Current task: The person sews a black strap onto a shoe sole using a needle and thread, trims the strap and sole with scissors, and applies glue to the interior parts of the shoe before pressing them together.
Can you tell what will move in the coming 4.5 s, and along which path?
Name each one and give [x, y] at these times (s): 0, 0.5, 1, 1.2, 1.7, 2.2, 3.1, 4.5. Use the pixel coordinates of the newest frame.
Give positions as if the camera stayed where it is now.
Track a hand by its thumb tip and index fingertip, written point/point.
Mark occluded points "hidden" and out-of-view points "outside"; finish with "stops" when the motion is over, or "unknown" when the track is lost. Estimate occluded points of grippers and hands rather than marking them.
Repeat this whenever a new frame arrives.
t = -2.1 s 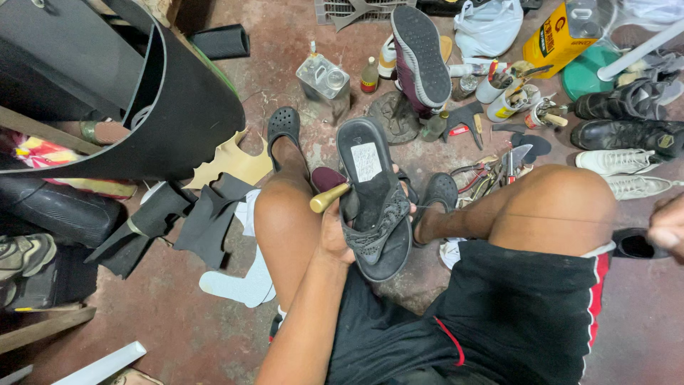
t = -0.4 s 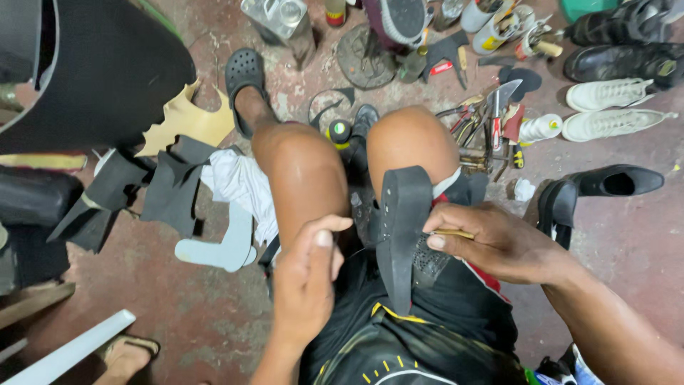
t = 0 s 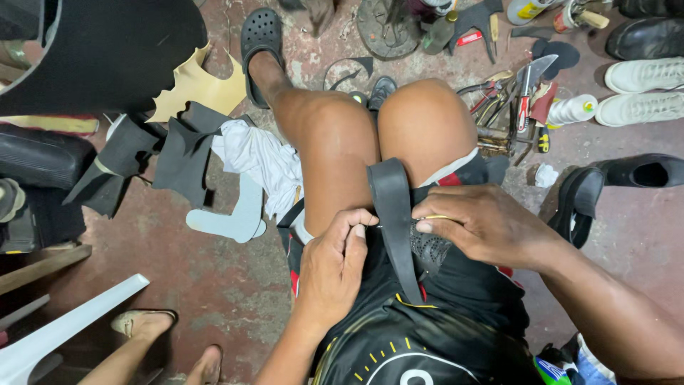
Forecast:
black sandal: [402, 228] [394, 226] [392, 223] [392, 224] [390, 220] [391, 210] [390, 230] [411, 242]
wooden-handled sewing awl: [433, 218] [423, 218] hidden hidden hidden [424, 198] hidden hidden
left hand: [360, 229]/[368, 220] [365, 231]/[364, 224] [366, 228]/[364, 224] [367, 229]/[365, 225] [368, 226]/[365, 221] [369, 217]/[366, 213] [403, 187]/[392, 154] [404, 215]/[413, 193]
right hand: [424, 230]/[420, 217] [414, 231]/[416, 215] [414, 230]/[421, 220] [401, 239]/[417, 220] [395, 231]/[419, 210] [400, 223]/[439, 198] [411, 238]/[420, 220] [443, 210]/[469, 199]

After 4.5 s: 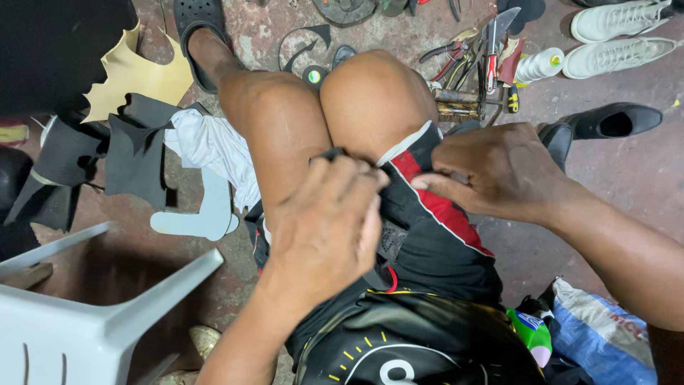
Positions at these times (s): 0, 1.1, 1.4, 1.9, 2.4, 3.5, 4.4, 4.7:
black sandal: [385, 233] [358, 240] [361, 240] [358, 235] [356, 233] [354, 235] [351, 229] [351, 229]
black thread: hidden hidden hidden [362, 204] [357, 202] hidden [350, 206] [349, 207]
left hand: [375, 204]/[382, 180] [351, 225]/[345, 213] [355, 228]/[345, 209] [348, 217]/[342, 206] [341, 212]/[337, 205] [343, 213]/[334, 204] [332, 215]/[328, 208] [331, 216]/[327, 208]
right hand: [417, 190]/[443, 175] [370, 203]/[369, 210] [371, 200]/[370, 205] [375, 191]/[370, 201] [374, 188]/[369, 192] [354, 214]/[358, 181] [365, 211]/[362, 173] [359, 216]/[357, 173]

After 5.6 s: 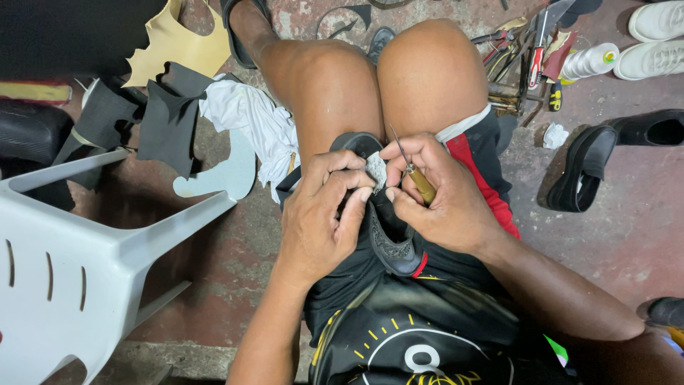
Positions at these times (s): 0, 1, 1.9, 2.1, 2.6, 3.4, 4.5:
wooden-handled sewing awl: [417, 176] [408, 203] [433, 216] [439, 221] [447, 206] [427, 202] [408, 243]
black thread: hidden hidden hidden hidden [380, 234] hidden [442, 102]
left hand: [367, 192]/[365, 181] [333, 199]/[333, 196] [380, 236]/[373, 180] [396, 240]/[388, 174] [373, 245]/[392, 185] [397, 238]/[365, 162] [411, 255]/[365, 165]
right hand: [389, 196]/[387, 154] [385, 217]/[385, 179] [411, 236]/[414, 237] [412, 237]/[417, 237] [413, 223]/[423, 220] [386, 228]/[387, 204] [427, 233]/[407, 201]

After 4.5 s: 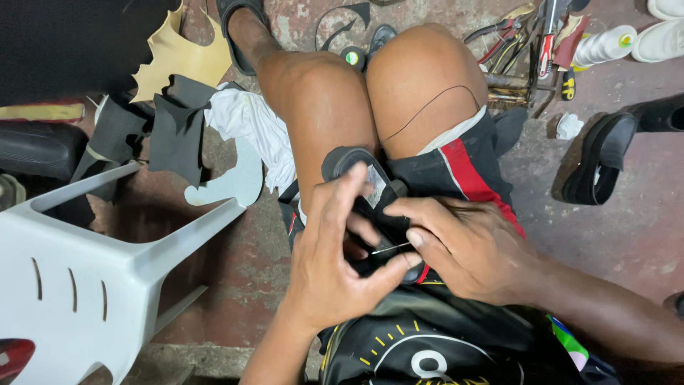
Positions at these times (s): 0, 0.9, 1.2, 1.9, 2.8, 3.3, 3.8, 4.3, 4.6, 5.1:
black sandal: [379, 216] [401, 206] [379, 204] [379, 214] [374, 219] [378, 218] [379, 218] [384, 210] [385, 211] [388, 202]
wooden-handled sewing awl: [404, 246] [460, 209] [432, 207] [427, 218] [404, 221] [499, 182] [471, 181] [457, 185] [461, 178] [469, 168]
black thread: [433, 101] [419, 109] [419, 105] [425, 117] [419, 130] [421, 141] [431, 166] [429, 172] [427, 164] [425, 133]
left hand: [406, 259]/[354, 170] [376, 223]/[362, 206] [307, 197]/[274, 230] [362, 219]/[336, 179] [336, 215]/[310, 241] [351, 221]/[341, 208] [359, 224]/[324, 222] [343, 218]/[306, 226] [335, 211]/[305, 220] [363, 218]/[313, 178]
right hand: [423, 235]/[402, 203] [419, 238]/[434, 173] [393, 232]/[400, 180] [395, 252]/[408, 160] [398, 255]/[418, 229] [472, 195]/[479, 210] [463, 190]/[466, 209] [429, 192]/[451, 211] [439, 176]/[450, 200] [449, 168]/[445, 189]

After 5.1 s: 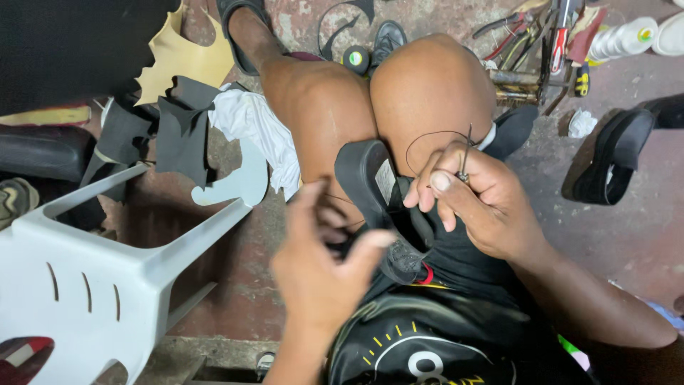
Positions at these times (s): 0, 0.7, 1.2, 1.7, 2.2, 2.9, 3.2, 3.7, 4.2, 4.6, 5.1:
black sandal: [383, 211] [371, 225] [369, 224] [368, 221] [379, 216] [392, 213] [391, 210] [388, 210] [390, 214] [390, 213] [384, 207]
wooden-handled sewing awl: [463, 175] [510, 137] [505, 232] [392, 228] [398, 216] hidden hidden hidden [453, 203] [444, 206] [433, 195]
black thread: [419, 137] [434, 135] [421, 121] stops
left hand: [358, 228]/[306, 189] [351, 240]/[343, 191] [351, 240]/[339, 185] [354, 234]/[337, 180] [365, 242]/[347, 186] [381, 240]/[350, 195] [374, 246]/[344, 194] [376, 243]/[343, 196] [372, 251]/[343, 196] [375, 248]/[345, 193] [374, 243]/[339, 190]
right hand: [442, 177]/[440, 197] [476, 138]/[470, 153] [462, 202]/[448, 190] [409, 239]/[384, 221] [432, 233]/[404, 213] [434, 213]/[416, 201] [435, 210]/[419, 199] [415, 208]/[412, 203] [429, 207]/[424, 201] [421, 208]/[424, 205] [410, 196]/[418, 196]

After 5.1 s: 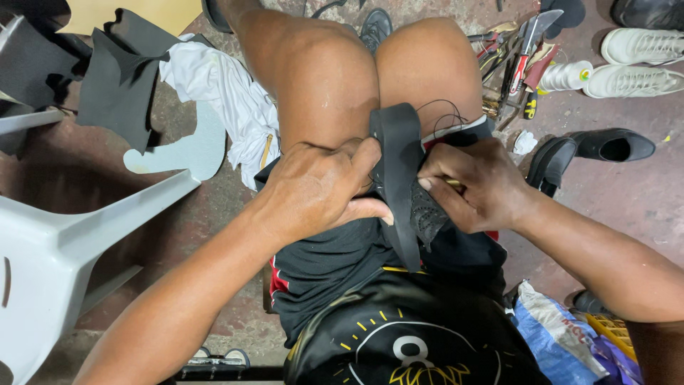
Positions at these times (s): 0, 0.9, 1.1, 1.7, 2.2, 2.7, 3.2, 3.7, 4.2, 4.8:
wooden-handled sewing awl: [451, 183] [458, 182] [456, 183] [452, 181] [443, 183] [433, 184] [423, 186] [437, 182] [428, 193] [488, 189]
left hand: [392, 220]/[364, 159] [358, 201]/[363, 188] [366, 188]/[376, 172] [365, 192]/[375, 182] [374, 191]/[377, 180] [377, 191]/[371, 186] [378, 192]/[373, 188] [377, 189]/[367, 180] [403, 200]/[362, 123] [396, 201]/[358, 127]
right hand: [426, 181]/[436, 182] [433, 187]/[435, 181] [437, 189]/[436, 183] [435, 189]/[437, 182] [431, 188]/[435, 179] [431, 195]/[440, 186] [421, 197]/[444, 187] [415, 192]/[462, 183] [440, 208]/[445, 193] [482, 200]/[486, 191]

